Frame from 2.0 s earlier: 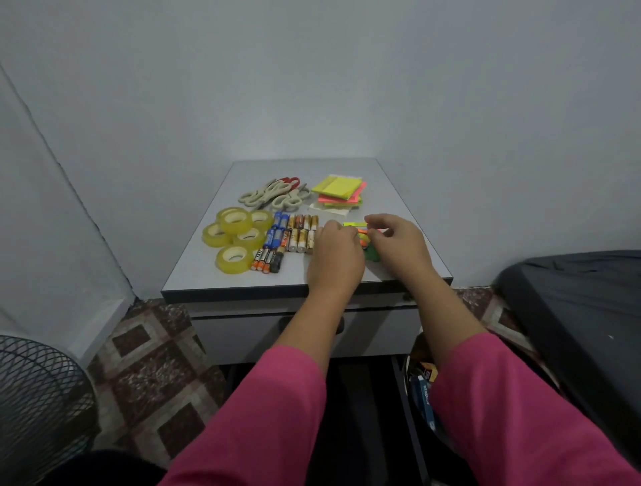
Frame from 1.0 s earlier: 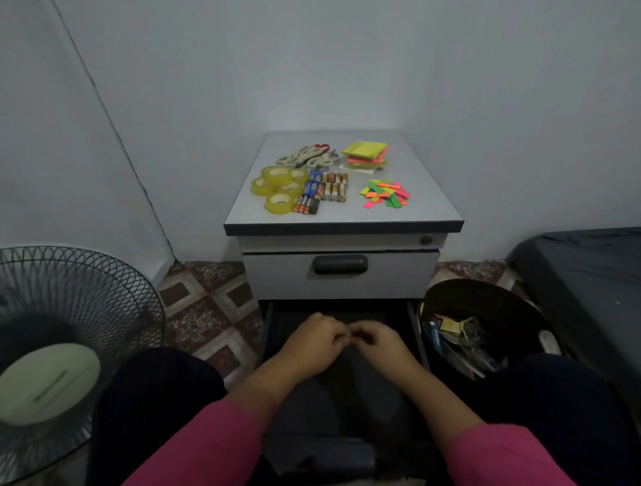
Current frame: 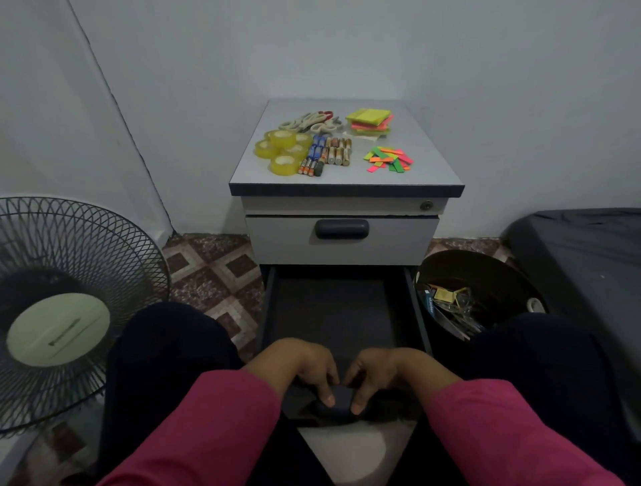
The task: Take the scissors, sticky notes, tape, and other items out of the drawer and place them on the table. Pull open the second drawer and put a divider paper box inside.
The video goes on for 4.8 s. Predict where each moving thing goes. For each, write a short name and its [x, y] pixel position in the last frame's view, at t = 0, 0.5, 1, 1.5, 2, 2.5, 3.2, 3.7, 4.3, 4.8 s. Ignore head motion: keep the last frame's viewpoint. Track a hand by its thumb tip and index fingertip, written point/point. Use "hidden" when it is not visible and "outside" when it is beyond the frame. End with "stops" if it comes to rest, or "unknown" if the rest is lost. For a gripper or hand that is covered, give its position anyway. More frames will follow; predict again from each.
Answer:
grey empty drawer with dark handle: [340, 356] [339, 323] [339, 283] [341, 251] [347, 219] [347, 219] [347, 219] hidden hidden hidden
grey drawer with cardboard divider box: [342, 240] [342, 240] [342, 240] [342, 240] [342, 240] [341, 233] [342, 249] [346, 268] [347, 286] [348, 297]
left hand: [333, 401]/[338, 378] [332, 351]/[339, 338] [330, 295]/[317, 288] [321, 275]/[315, 281] [330, 248]/[334, 237] [329, 264]/[337, 234] [329, 265]/[340, 250] [301, 227]/[314, 223] [306, 269]/[301, 224] [309, 290]/[299, 241]
right hand: [353, 413]/[340, 388] [350, 357]/[340, 340] [345, 299]/[342, 283] [350, 280]/[346, 280] [379, 290]/[378, 281] [378, 295]/[378, 271] [371, 229]/[372, 224] [366, 236]/[384, 260] [370, 267]/[379, 229] [373, 290]/[384, 246]

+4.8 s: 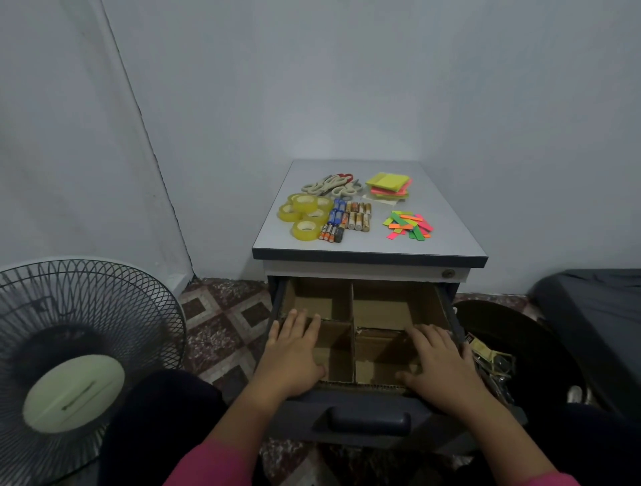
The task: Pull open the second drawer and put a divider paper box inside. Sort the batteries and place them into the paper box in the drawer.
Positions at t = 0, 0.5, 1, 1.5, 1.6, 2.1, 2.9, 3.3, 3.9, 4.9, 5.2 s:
bunch of thin red and black batteries: [327, 233] [327, 233] [327, 233] [327, 233] [327, 233] [327, 233] [329, 229] [331, 235] [334, 239] [338, 237] [342, 271]
thin black battery: [339, 235] [339, 235] [339, 235] [339, 235] [339, 235] [339, 235] [340, 233] [345, 237] [349, 237] [348, 238] [365, 261]
left hand: [325, 359]/[317, 306] [322, 374]/[317, 319] [330, 309]/[321, 322] [332, 331]/[325, 336] [331, 331]/[326, 336] [331, 323]/[331, 329] [329, 257]/[333, 233] [332, 258]/[335, 234] [340, 248]/[335, 236] [328, 249]/[335, 233] [330, 264]/[339, 254]
right hand: [393, 364]/[405, 315] [393, 384]/[405, 329] [361, 325]/[371, 332] [368, 347]/[364, 346] [368, 350]/[365, 347] [366, 327]/[361, 325] [341, 251]/[338, 230] [344, 253]/[340, 236] [349, 249]/[345, 239] [354, 250]/[350, 233] [371, 281]/[375, 261]

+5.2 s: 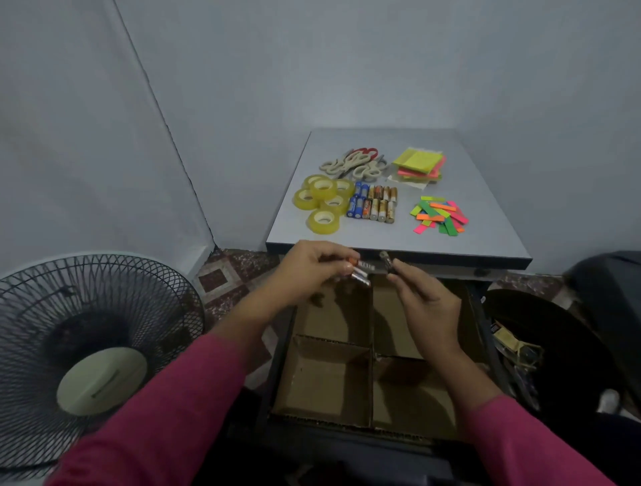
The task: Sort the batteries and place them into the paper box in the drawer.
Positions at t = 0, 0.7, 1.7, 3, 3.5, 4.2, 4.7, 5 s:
bunch of thin red and black batteries: [361, 273] [357, 380] [360, 381] hidden hidden hidden hidden hidden
thin black battery: [387, 260] [386, 297] [386, 299] hidden hidden hidden hidden hidden
left hand: [347, 265]/[358, 253] [356, 374]/[360, 374] [347, 382]/[345, 377] [327, 305]/[326, 313] [328, 304]/[328, 313] [326, 305]/[324, 313] [326, 306]/[326, 314] [330, 308]/[329, 316]
right hand: [392, 283]/[398, 261] [389, 307]/[391, 291] [390, 307]/[392, 293] [349, 377]/[342, 381] [346, 377]/[342, 375] [333, 385]/[333, 384] [340, 395]/[330, 386] [341, 373]/[330, 380]

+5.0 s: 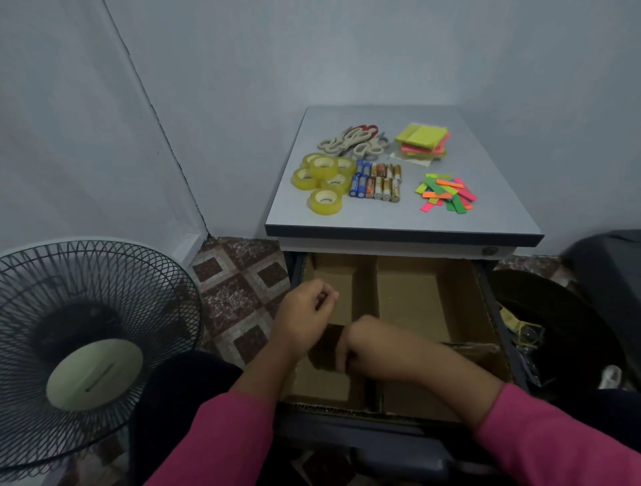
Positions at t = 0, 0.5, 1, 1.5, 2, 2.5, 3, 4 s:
gold and white battery: [387, 189] [388, 190] [385, 203] [385, 219] [371, 328] [376, 311] [357, 387] [358, 398]
gold and white battery: [396, 190] [396, 192] [396, 204] [399, 218] [396, 220] [382, 229] [390, 303] [364, 346]
left hand: [334, 294]/[332, 302] [373, 206]/[379, 194] [371, 212]/[381, 194] [374, 232]/[380, 221] [372, 307]/[369, 308] [374, 289]/[371, 291] [371, 368]/[366, 362] [328, 308]/[332, 308]
right hand: [348, 360]/[336, 367] [405, 203]/[401, 188] [402, 216]/[403, 206] [405, 231]/[405, 224] [401, 236]/[399, 223] [385, 230]/[385, 219] [389, 298]/[392, 297] [361, 331]/[361, 323]

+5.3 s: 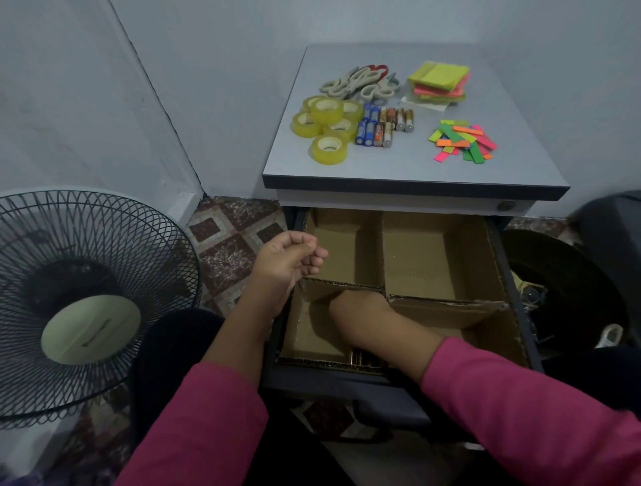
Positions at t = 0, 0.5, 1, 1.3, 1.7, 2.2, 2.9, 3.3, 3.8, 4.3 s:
orange battery: [379, 134] [379, 134] [381, 133] [382, 142] [383, 150] [384, 168] [374, 304] [366, 347] [363, 355] [363, 353]
gold battery: [388, 134] [388, 134] [390, 133] [393, 141] [396, 148] [395, 161] [410, 237] [406, 245] stops
left hand: [312, 246]/[317, 244] [328, 238]/[332, 234] [365, 150]/[376, 121] [362, 158]/[374, 136] [375, 165]/[380, 156] [378, 184]/[376, 165] [373, 287]/[372, 280] [362, 345]/[368, 336] [357, 343]/[362, 338] [369, 339]/[364, 336]
right hand: [347, 311]/[341, 309] [359, 233]/[354, 230] [385, 145]/[377, 135] [393, 154]/[387, 151] [396, 168]/[391, 161] [394, 180]/[400, 169] [425, 233]/[427, 224] [422, 241]/[422, 233] [420, 243]/[420, 236] [418, 245]/[418, 236]

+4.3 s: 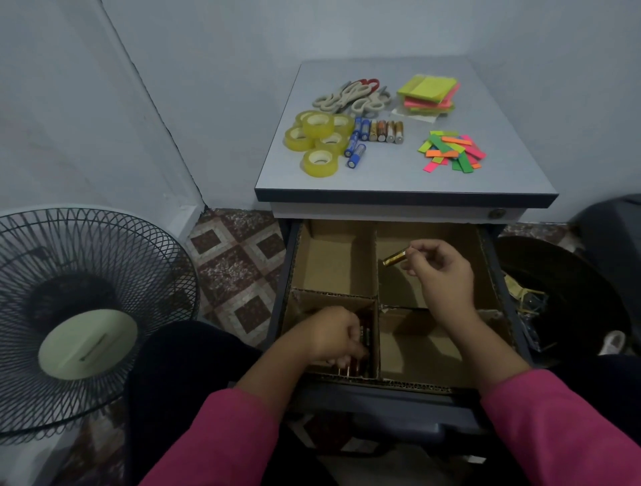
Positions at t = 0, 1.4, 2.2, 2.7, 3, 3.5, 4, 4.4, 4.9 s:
gold battery: [395, 258] [328, 362] stops
blue battery: [351, 146] [351, 146] [350, 153] [353, 156] [358, 161] [351, 220] [344, 326] [347, 332] [347, 333]
blue battery: [356, 155] [356, 155] [353, 161] [360, 167] [366, 168] [380, 223] [383, 262] [381, 264] [361, 298]
left hand: [363, 350]/[358, 347] [291, 245]/[295, 251] [333, 171]/[346, 136] [352, 152]/[352, 132] [357, 149]/[351, 136] [352, 225]/[358, 219] [343, 329]/[346, 335] [339, 329]/[344, 326] [307, 274]/[324, 282]
right hand: [410, 254]/[409, 245] [323, 319]/[326, 322] [352, 172]/[348, 162] [353, 179]/[359, 170] [356, 177]/[370, 164] [373, 246]/[384, 221] [375, 278]/[384, 256] [373, 278]/[384, 256] [358, 307]/[355, 292]

